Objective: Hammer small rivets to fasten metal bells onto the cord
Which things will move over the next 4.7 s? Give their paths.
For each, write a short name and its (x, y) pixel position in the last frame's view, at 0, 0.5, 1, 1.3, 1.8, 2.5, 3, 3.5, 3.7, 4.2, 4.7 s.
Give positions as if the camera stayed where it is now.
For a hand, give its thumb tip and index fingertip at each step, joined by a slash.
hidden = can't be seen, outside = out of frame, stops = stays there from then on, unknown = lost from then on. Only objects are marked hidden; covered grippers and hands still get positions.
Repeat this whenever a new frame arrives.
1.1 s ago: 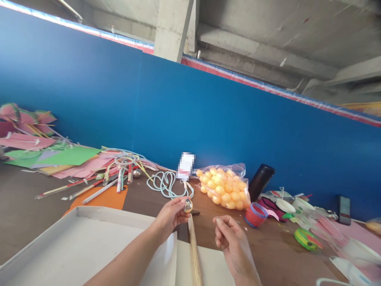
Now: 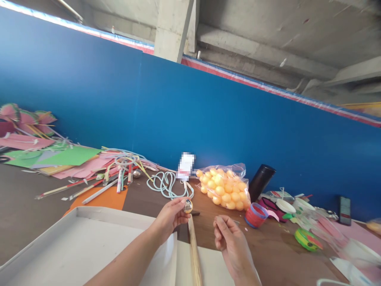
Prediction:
small shiny metal bell: (188, 207) (189, 207) (189, 208) (189, 208) (190, 209) (192, 213) (189, 208) (189, 207) (190, 209) stops
left hand: (187, 200)/(191, 199) (187, 201)/(191, 199) (188, 201)/(191, 200) (188, 201)/(191, 200) (189, 202)/(192, 201) (191, 206)/(196, 206) (188, 202)/(191, 201) (187, 200)/(190, 206) (188, 200)/(190, 208) stops
right hand: (218, 218)/(217, 225) (213, 220)/(212, 224) (207, 222)/(206, 224) (208, 223)/(206, 225) (207, 222)/(207, 225) (206, 215)/(205, 218) (202, 205)/(200, 206) (195, 211)/(192, 213) (195, 211)/(192, 213) (196, 211)/(194, 214) (196, 211)/(194, 216)

